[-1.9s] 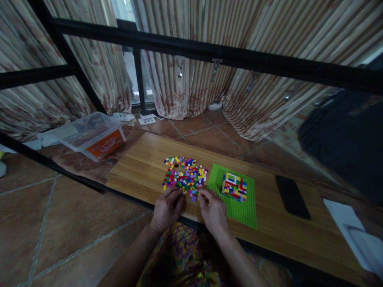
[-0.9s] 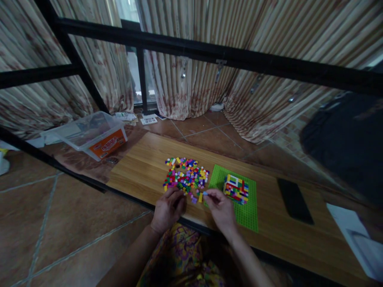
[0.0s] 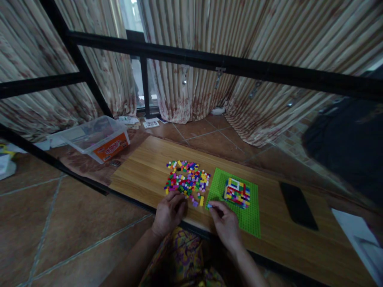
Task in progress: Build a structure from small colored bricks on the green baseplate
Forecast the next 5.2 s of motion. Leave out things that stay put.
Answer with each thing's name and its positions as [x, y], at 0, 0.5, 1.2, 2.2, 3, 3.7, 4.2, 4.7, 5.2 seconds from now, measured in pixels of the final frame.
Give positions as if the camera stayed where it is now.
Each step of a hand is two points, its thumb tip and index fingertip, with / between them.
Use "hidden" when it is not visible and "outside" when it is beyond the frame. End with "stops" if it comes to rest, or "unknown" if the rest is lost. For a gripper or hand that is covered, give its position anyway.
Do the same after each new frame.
small dark brick: hidden hidden hidden [197, 175] [239, 201] [241, 198] [240, 200] hidden hidden
left hand: [184, 203]/[187, 199] [184, 204]/[187, 200] [184, 203]/[188, 202] [184, 204]/[188, 200] [184, 202]/[186, 198] [184, 202]/[186, 198] [185, 203]/[187, 198] [181, 203]/[185, 197] [170, 199]/[170, 184]
right hand: [211, 208]/[208, 205] [198, 188]/[195, 186] [197, 168]/[192, 168] [199, 176]/[195, 174] [242, 203]/[237, 202] [242, 205]/[238, 201] [242, 208]/[236, 202] [208, 215]/[202, 210] [199, 207]/[201, 198]

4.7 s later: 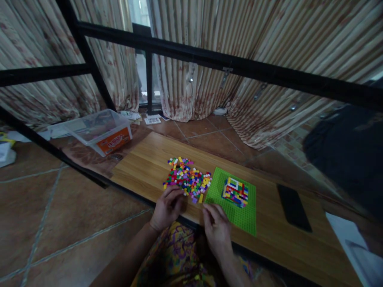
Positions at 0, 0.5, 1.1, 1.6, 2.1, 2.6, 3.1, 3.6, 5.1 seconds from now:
small purple brick: hidden hidden hidden hidden hidden hidden hidden [176, 172] [244, 204]
left hand: [181, 199]/[185, 193] [170, 195]/[171, 181] [175, 193]/[176, 180] [173, 192]/[177, 184] [171, 194]/[177, 184] [172, 195]/[176, 185] [169, 195]/[175, 184] [170, 196]/[176, 186] [174, 193]/[177, 185]
right hand: [206, 212]/[201, 207] [198, 204]/[200, 195] [199, 200]/[202, 196] [201, 201]/[201, 192] [196, 197]/[194, 194] [187, 198]/[184, 195] [182, 184]/[180, 183] [176, 173]/[176, 172] [247, 206]/[243, 203]

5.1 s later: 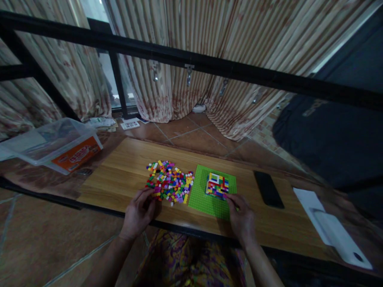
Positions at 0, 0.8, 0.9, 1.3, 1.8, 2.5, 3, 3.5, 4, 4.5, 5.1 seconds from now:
pile of small colored bricks: [171, 182] [171, 182] [171, 182] [171, 182] [171, 182] [171, 182] [169, 179] [163, 179] stops
left hand: [155, 200]/[158, 191] [155, 200]/[157, 192] [155, 200]/[157, 192] [154, 200]/[156, 192] [153, 200]/[156, 193] [156, 200]/[157, 192] [188, 205]/[190, 191] [192, 185]/[197, 179] [192, 184]/[193, 177] [208, 189]/[201, 173] [198, 188]/[193, 173]
right hand: [228, 199]/[225, 196] [228, 203]/[223, 196] [228, 204]/[223, 196] [226, 208]/[225, 195] stops

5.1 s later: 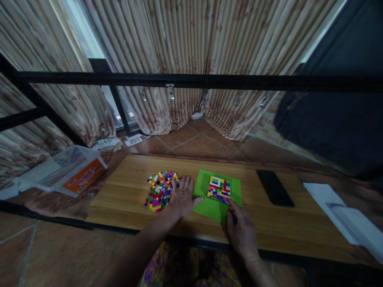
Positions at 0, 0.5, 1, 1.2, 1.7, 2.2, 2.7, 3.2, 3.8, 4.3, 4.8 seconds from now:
pile of small colored bricks: [162, 191] [163, 190] [169, 191] [170, 191] [170, 192] [171, 191] [169, 189] [169, 189] [169, 192] [172, 193] [168, 193]
left hand: [200, 196]/[194, 181] [191, 193]/[184, 180] [155, 193]/[152, 183] [158, 191]/[155, 181] [177, 221]/[157, 194] [179, 208]/[166, 185] [180, 207]/[180, 201] [177, 207]/[179, 202] [148, 176]/[151, 175] [166, 176]/[165, 176] [147, 176]/[150, 182]

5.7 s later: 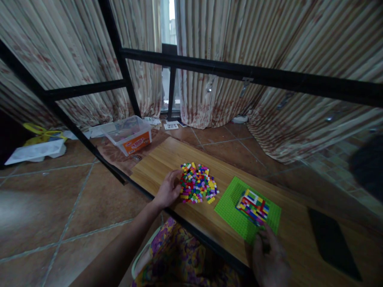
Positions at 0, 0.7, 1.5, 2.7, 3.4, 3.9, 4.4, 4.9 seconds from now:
left hand: [178, 184]/[184, 172] [186, 175]/[189, 170] [188, 175]/[191, 173] [182, 169]/[189, 165] [189, 167]/[190, 165] unknown

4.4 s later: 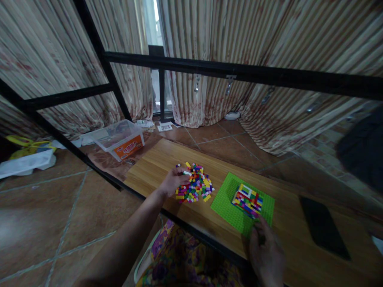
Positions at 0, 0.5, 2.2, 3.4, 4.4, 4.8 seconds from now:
small white brick: [187, 173] [190, 176] [189, 174] [191, 190] [190, 177] [198, 178]
left hand: [193, 176]/[190, 174] [197, 178]/[195, 177] [196, 173]/[195, 175] [199, 189]/[197, 189] [194, 179]/[193, 177] [199, 180]/[198, 177]
right hand: [254, 229]/[258, 216] [254, 228]/[258, 216] [257, 230]/[261, 221] [201, 195]/[199, 193] [203, 184]/[199, 182] [199, 181]/[197, 177]

